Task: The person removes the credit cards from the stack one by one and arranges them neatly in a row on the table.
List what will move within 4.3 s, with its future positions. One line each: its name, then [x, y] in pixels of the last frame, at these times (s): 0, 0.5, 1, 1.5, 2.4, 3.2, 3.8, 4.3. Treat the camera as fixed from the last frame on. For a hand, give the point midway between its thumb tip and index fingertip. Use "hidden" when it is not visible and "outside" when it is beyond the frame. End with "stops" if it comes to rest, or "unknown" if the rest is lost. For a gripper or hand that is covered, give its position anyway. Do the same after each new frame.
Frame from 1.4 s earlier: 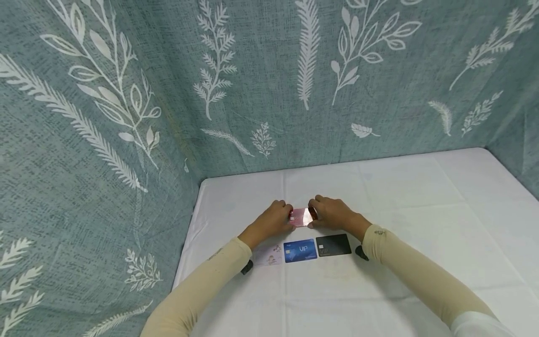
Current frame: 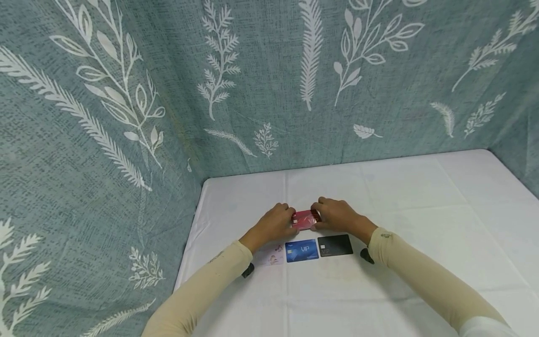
red VIP credit card: [306, 220] [307, 221] [309, 222] [312, 224] [317, 227] [322, 231] [327, 233] [331, 234]
left hand: [286, 221] [288, 222] [289, 223] [292, 225] [296, 229] [301, 233] [304, 234] [307, 236]
right hand: [300, 217] [301, 218] [303, 219] [306, 222] [311, 226] [317, 229] [321, 232] [325, 233]

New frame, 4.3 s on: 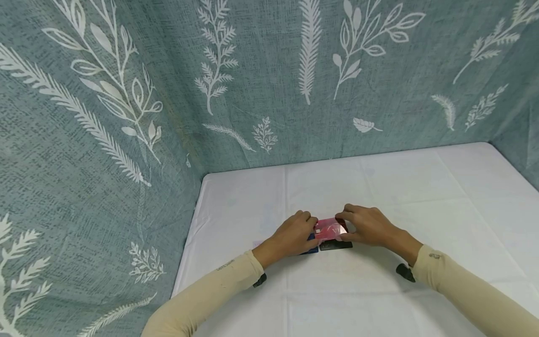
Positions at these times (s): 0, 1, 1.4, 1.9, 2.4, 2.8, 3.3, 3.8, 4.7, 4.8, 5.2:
red VIP credit card: [330, 228] [336, 232] [340, 234] [344, 236] [346, 234] [348, 233] [350, 233] [355, 234] [360, 233] stops
left hand: [307, 231] [312, 235] [316, 235] [319, 237] [321, 234] [323, 234] [325, 233] [329, 235] [334, 234] stops
right hand: [324, 227] [331, 232] [335, 233] [337, 234] [340, 233] [341, 232] [344, 231] [348, 232] [354, 232] [355, 232] [358, 232]

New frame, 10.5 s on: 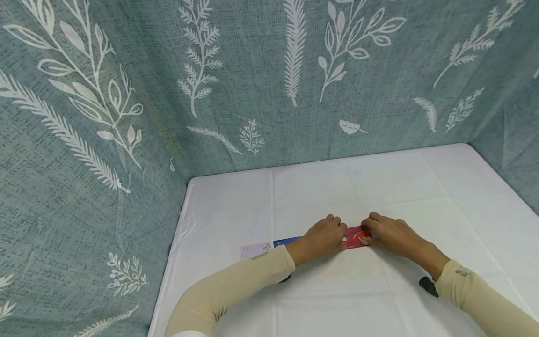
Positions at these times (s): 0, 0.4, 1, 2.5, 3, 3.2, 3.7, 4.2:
left hand: [331, 235] [332, 236] [331, 237] [331, 238] [329, 235] [325, 233] [311, 232] [291, 232]

